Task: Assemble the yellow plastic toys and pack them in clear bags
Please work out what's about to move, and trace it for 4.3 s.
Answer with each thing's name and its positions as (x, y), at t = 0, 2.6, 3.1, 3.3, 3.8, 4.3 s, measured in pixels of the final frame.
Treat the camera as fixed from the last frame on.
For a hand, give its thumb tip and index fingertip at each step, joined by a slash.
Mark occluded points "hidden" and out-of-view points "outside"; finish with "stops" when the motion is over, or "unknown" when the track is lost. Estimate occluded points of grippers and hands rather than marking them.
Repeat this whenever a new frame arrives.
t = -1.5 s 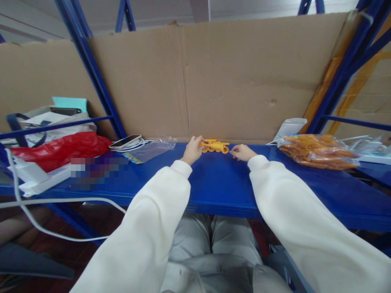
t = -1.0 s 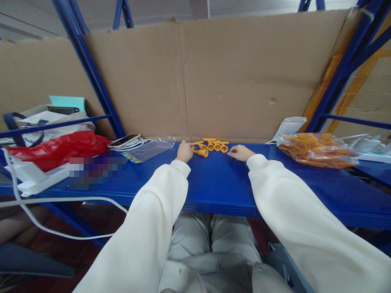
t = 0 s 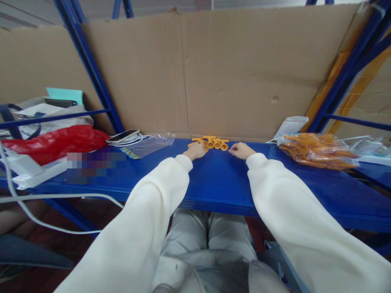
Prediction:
clear plastic bag with printed header: (148, 146) (177, 147) (183, 146) stops
yellow plastic toy: (205, 145) (215, 148) (216, 147) (219, 141) (214, 146) (214, 148)
left hand: (205, 147)/(204, 147) (200, 153)/(193, 148) (197, 153)/(196, 152) (199, 154)/(198, 155) (200, 151)/(199, 154) (205, 152)/(200, 156)
right hand: (229, 151)/(228, 154) (222, 153)/(221, 151) (225, 151)/(223, 146) (226, 143)/(224, 136) (222, 147)/(217, 142) (222, 149)/(216, 145)

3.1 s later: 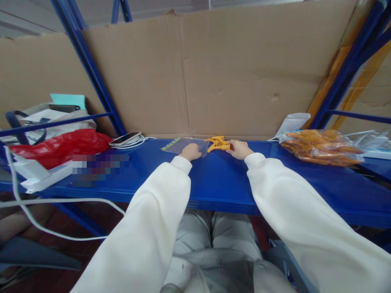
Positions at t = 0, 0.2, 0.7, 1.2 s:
left hand: (199, 153)/(198, 152) (201, 154)/(200, 155) (202, 151)/(201, 154) (207, 151)/(202, 156)
right hand: (227, 150)/(225, 145) (228, 142)/(226, 135) (224, 146)/(219, 142) (224, 148)/(218, 145)

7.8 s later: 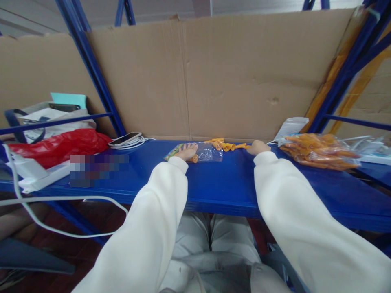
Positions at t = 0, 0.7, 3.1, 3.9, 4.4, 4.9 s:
yellow plastic toy: (237, 146) (228, 147) (206, 150) (205, 151) (205, 151) (196, 151)
right hand: (245, 148)/(249, 146) (230, 140)/(233, 140) (211, 156)/(209, 153) (208, 155)/(206, 151) (218, 145)/(211, 147) (225, 146)/(220, 142)

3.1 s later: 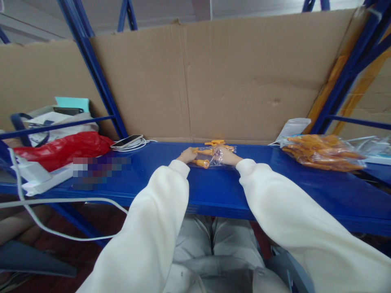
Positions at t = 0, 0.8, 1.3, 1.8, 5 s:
yellow plastic toy: (200, 163) (199, 162) (199, 162) (190, 163) (194, 158)
yellow plastic toy: (207, 152) (206, 153) (206, 153) (197, 153) (199, 150)
yellow plastic toy: (227, 148) (227, 148) (224, 148) (222, 148) (238, 155)
yellow plastic toy: (216, 143) (216, 143) (216, 143) (216, 143) (241, 145)
left hand: (196, 154)/(195, 153) (193, 153)/(189, 152) (201, 149)/(203, 151) (190, 151)/(194, 152) (194, 148)/(195, 151)
right hand: (212, 157)/(211, 155) (209, 157)/(207, 153) (219, 147)/(212, 149) (226, 148)/(221, 143) (245, 155)/(243, 154)

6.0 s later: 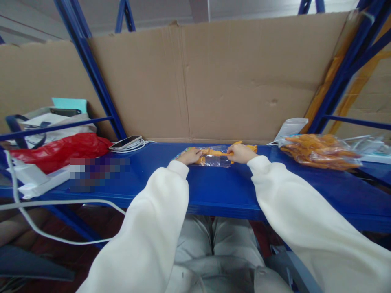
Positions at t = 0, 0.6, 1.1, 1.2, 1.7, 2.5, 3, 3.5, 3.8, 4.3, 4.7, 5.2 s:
clear plastic bag with printed header: (204, 156) (212, 158) stops
yellow plastic toy: (197, 160) (203, 164) (203, 163) (204, 163) (204, 164) (205, 163) stops
left hand: (201, 151)/(203, 150) (203, 148)/(202, 151) (202, 148)/(205, 150) (203, 148)/(205, 151) (206, 149)/(207, 152) (207, 147)/(207, 151) (206, 150)/(208, 153) (207, 152)/(210, 152) (206, 152)/(208, 148) (207, 154)/(208, 148) (206, 150)/(207, 145) (218, 145)/(221, 143)
right hand: (229, 156)/(227, 155) (229, 153)/(230, 152) (229, 152)/(228, 151) (228, 150)/(228, 149) (228, 153)/(227, 153) (228, 152)/(226, 148) (230, 154)/(227, 153) (223, 157)/(219, 153) (221, 162)/(217, 150) (225, 159)/(223, 149) (223, 157)/(225, 151) (223, 154)/(224, 152)

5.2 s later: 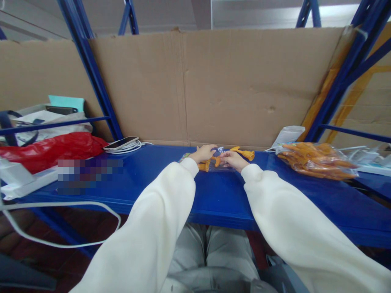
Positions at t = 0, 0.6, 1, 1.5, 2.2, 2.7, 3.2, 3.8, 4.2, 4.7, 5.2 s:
yellow plastic toy: (216, 161) (216, 160) (216, 160) (216, 160) (210, 158) (208, 157) stops
left hand: (215, 150)/(218, 148) (216, 151)/(220, 153) (218, 151)/(222, 153) (214, 148)/(218, 148) (200, 156)/(201, 159) (202, 161)/(204, 160) (204, 161)/(206, 160) (203, 160)/(206, 160) (203, 159)/(206, 161) (204, 158)/(204, 160) (206, 159)/(208, 162)
right hand: (219, 159)/(220, 157) (218, 159)/(219, 155) (214, 163)/(215, 157) (218, 165)/(216, 159) (214, 166)/(214, 164) (212, 166)/(213, 164) (212, 167)/(210, 164) (213, 166)/(211, 163) stops

